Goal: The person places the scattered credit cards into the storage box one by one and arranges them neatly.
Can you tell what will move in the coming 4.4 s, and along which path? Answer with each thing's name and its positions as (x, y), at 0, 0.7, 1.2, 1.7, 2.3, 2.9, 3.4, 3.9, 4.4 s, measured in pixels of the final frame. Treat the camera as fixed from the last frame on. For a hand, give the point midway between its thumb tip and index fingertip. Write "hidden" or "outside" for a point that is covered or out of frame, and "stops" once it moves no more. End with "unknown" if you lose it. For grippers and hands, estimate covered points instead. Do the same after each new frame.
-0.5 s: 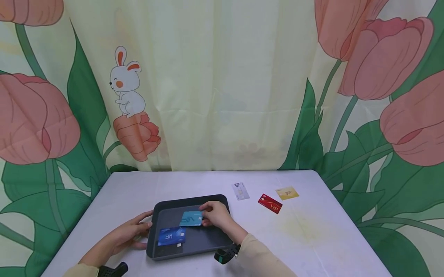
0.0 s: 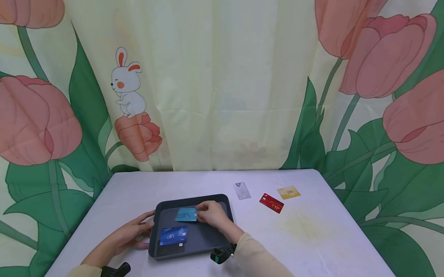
teal VIP card: (187, 215) (176, 214) stops
dark blue VIP card: (173, 235) (173, 235) (173, 235) (173, 235) (171, 235) (169, 230) stops
right hand: (197, 213) (186, 212) (178, 214) (180, 215) (174, 241) (172, 238) (170, 238) (166, 229) (167, 227)

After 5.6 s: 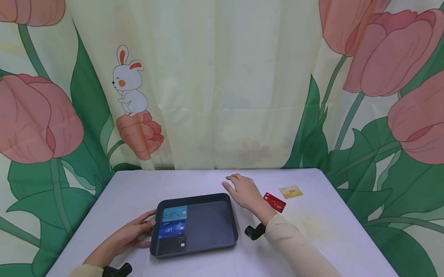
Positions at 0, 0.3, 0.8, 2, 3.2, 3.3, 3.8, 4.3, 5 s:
red VIP card: (275, 202) (273, 201) (270, 199) (270, 204) (253, 203) (251, 203) (239, 205) (225, 211) (213, 228)
right hand: (227, 182) (251, 185) (270, 199) (277, 209) (260, 206) (257, 206) (246, 208) (231, 214) (219, 229)

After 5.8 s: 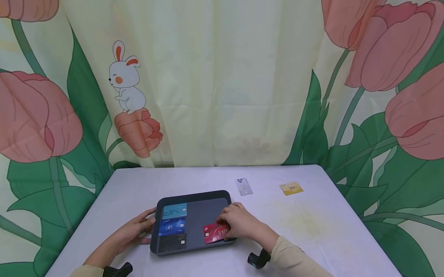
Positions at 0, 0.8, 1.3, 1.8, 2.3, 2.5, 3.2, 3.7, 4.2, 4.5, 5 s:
right hand: (223, 233) (225, 235) (225, 235) (222, 228) (224, 231) (224, 227) (267, 192) (285, 187) (293, 192) (297, 192) (299, 188)

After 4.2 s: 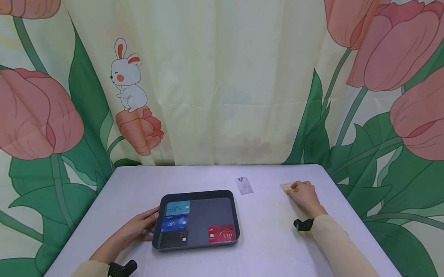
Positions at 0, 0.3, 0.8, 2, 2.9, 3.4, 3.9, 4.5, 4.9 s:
gold VIP card: (289, 188) (290, 188) (292, 188) (285, 187) (263, 184) (252, 183) (248, 186) (242, 185) (235, 187)
right hand: (294, 191) (297, 191) (300, 187) (294, 182) (273, 181) (265, 183) (259, 183) (254, 185) (247, 183)

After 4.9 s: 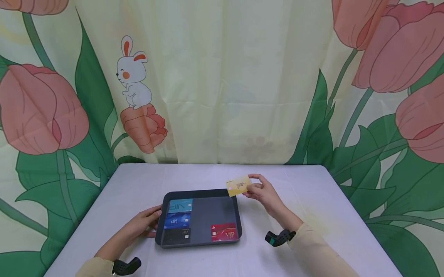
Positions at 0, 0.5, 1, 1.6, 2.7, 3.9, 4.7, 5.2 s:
gold VIP card: (239, 185) (234, 188) (226, 198) (222, 213) (221, 216) stops
right hand: (250, 182) (245, 184) (236, 193) (231, 206) (231, 211) (231, 207) (245, 186) (245, 182)

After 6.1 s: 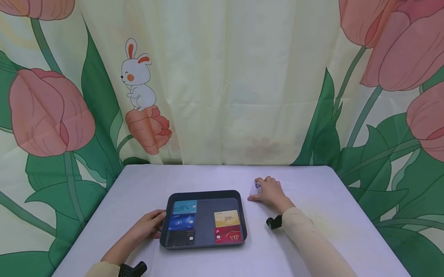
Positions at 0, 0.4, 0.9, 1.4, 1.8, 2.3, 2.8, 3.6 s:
silver-white card: (255, 189) (257, 197) (256, 196) (257, 193) (255, 192) (247, 187) (233, 193) (223, 200)
right hand: (255, 191) (259, 196) (264, 194) (267, 191) (266, 190) (256, 184) (243, 187) (233, 196)

